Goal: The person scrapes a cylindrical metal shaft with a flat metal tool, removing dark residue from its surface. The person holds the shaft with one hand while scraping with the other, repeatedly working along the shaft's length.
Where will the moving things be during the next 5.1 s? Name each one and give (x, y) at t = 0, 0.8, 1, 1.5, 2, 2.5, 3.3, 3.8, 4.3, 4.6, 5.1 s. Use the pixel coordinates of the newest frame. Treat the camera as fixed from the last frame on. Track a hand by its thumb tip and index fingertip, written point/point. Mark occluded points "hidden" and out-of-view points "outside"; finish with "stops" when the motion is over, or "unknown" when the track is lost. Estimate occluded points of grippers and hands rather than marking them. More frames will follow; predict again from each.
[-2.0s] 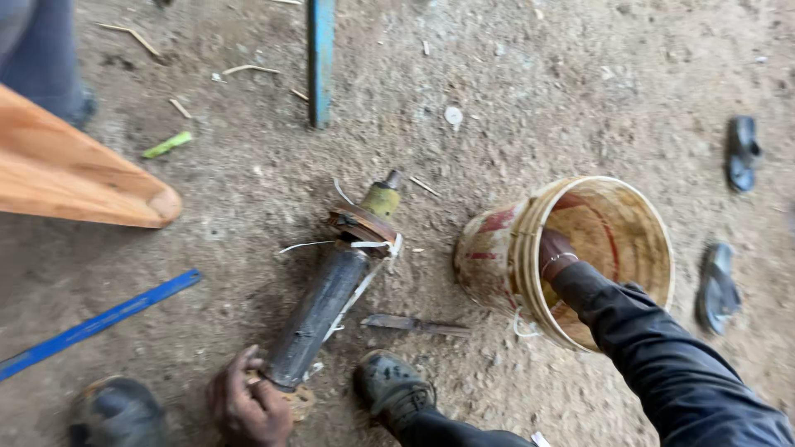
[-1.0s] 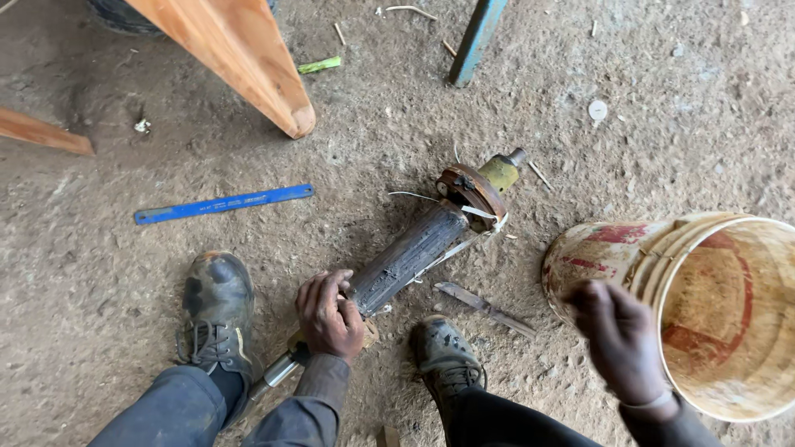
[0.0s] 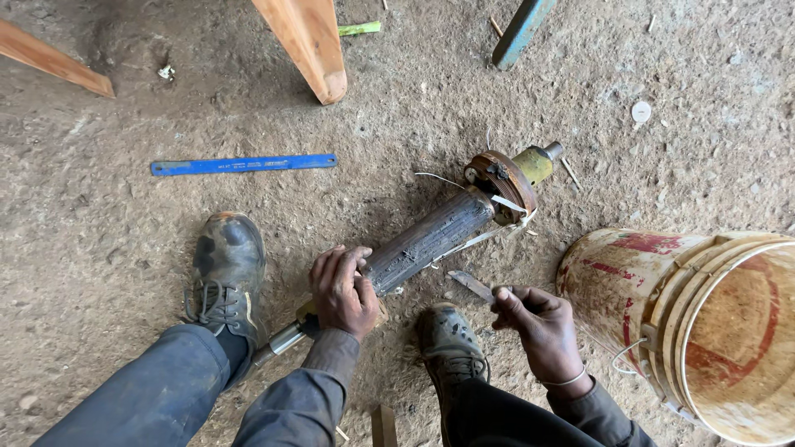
small dark lump of putty: (501, 292) (477, 290) (483, 293) (477, 302) (313, 234) (233, 297) (228, 292) (245, 279) (243, 279) stops
left hand: (357, 275)/(365, 250) (359, 276)/(367, 250) (360, 275)/(366, 248) (476, 326)/(471, 298) (289, 249)/(308, 241) (238, 315)/(237, 292) (242, 308)/(237, 296) (259, 296)/(254, 284) (258, 295)/(253, 283) (256, 297)/(251, 282) (245, 296)/(243, 287)
right hand: (504, 297)/(497, 298) (491, 297)/(475, 295) (491, 295)/(483, 297) (482, 306)/(477, 308) (494, 280)/(484, 272) (491, 256)/(491, 266) (462, 252)/(462, 237) (461, 246)/(474, 242) (479, 236)/(489, 233) (488, 231)/(494, 226) (502, 223)/(509, 218)

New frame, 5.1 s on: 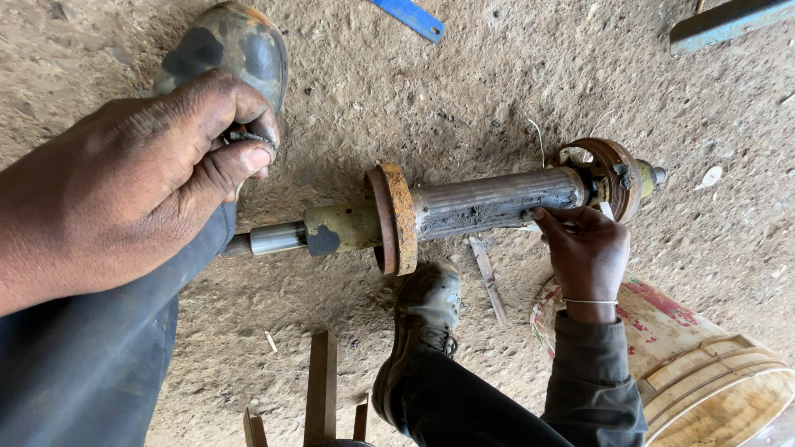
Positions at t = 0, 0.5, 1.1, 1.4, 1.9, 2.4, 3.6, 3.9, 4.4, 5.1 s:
small dark lump of putty: (250, 138) (243, 133) (245, 128) (250, 128) (254, 125) (252, 127) (279, 174) (278, 173) (313, 178) (415, 261)
left hand: (259, 171)/(253, 153) (250, 161)/(249, 144) (253, 157)/(254, 135) (256, 157)/(257, 143) (260, 152)/(256, 142) (258, 145)/(259, 132) (279, 192)/(282, 169) (283, 190)/(286, 168) (299, 190)/(310, 170) (400, 269)/(412, 257)
right hand: (539, 212)/(546, 210) (555, 213)/(557, 204) (522, 216)/(530, 208) (509, 222)/(517, 212) (489, 233)/(492, 212) (522, 228)/(532, 209) (532, 218)/(521, 244) (515, 214)/(513, 233) (558, 216)/(543, 230) (426, 265)/(412, 268)

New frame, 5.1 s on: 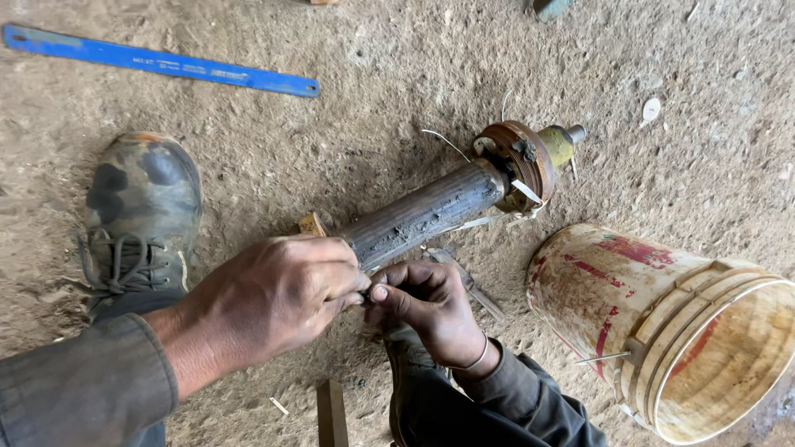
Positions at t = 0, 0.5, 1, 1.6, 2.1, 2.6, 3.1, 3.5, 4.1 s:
small dark lump of putty: (366, 293) (325, 254) (309, 247) (318, 244) (326, 243) (331, 267) (380, 304) (380, 303) (351, 270)
left hand: (348, 306)/(358, 291) (326, 271)/(317, 259) (305, 266)/(299, 234) (315, 267)/(313, 237) (327, 264)/(318, 251) (329, 282)/(327, 273) (367, 311)/(368, 310) (368, 313)/(357, 308) (341, 286)/(341, 268)
right hand: (381, 293)/(373, 299) (467, 237)/(463, 232) (460, 218)/(476, 231) (471, 210)/(457, 211) (488, 203)/(464, 209) (523, 212)/(473, 224) (391, 305)/(379, 297) (398, 304)/(386, 305) (490, 213)/(485, 207)

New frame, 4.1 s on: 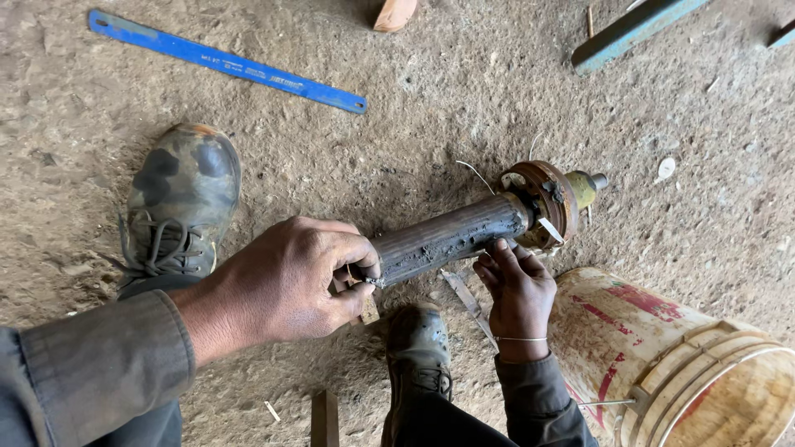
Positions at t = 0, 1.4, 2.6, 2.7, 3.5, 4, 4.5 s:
small dark lump of putty: (374, 282) (373, 275) (391, 311) (378, 268) (354, 253) (352, 252) (360, 251)
left hand: (363, 296)/(365, 279) (362, 288)/(363, 270) (385, 313)/(381, 308) (370, 285)/(365, 286) (353, 265)/(350, 252) (352, 264)/(347, 249) (356, 265)/(355, 251)
right hand: (505, 245)/(501, 238) (528, 228)/(496, 221) (406, 319)/(393, 327) (430, 297)/(419, 307) (502, 237)/(502, 236) (507, 227)/(493, 227) (534, 229)/(520, 230)

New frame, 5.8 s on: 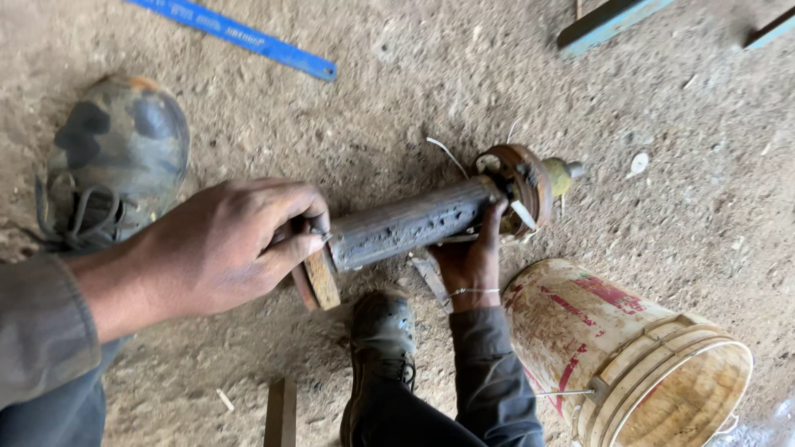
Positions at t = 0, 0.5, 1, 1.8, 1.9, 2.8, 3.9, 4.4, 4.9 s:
small dark lump of putty: (320, 233) (310, 233) (306, 246) (303, 248) (301, 248) (308, 246) (311, 247) stops
left hand: (322, 248)/(318, 235) (304, 251)/(303, 230) (304, 255)/(299, 247) (304, 255)/(304, 248) (302, 255)/(303, 248) (304, 255)/(304, 245) (301, 255)/(306, 249) (309, 260)/(312, 252) (302, 258)/(313, 247)
right hand: (505, 209)/(469, 191) (481, 276)/(468, 265) (491, 267)/(470, 287) (503, 250)/(489, 239) (500, 251)/(492, 238) (453, 236)/(455, 220) (466, 252)/(474, 227) (441, 253)/(450, 218) (459, 253)/(467, 223)

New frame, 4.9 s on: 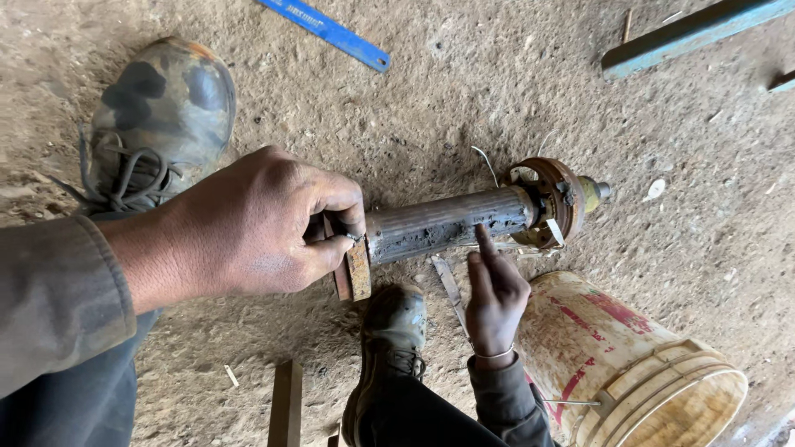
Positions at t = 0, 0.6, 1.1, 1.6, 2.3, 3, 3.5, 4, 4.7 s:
right hand: (476, 257)/(486, 228) (463, 247)/(479, 212) (500, 258)/(500, 249) (498, 263)/(532, 220) (484, 260)/(507, 221) (491, 255)/(512, 213) (484, 252)/(483, 215) (517, 246)/(511, 212) (460, 253)/(472, 210)

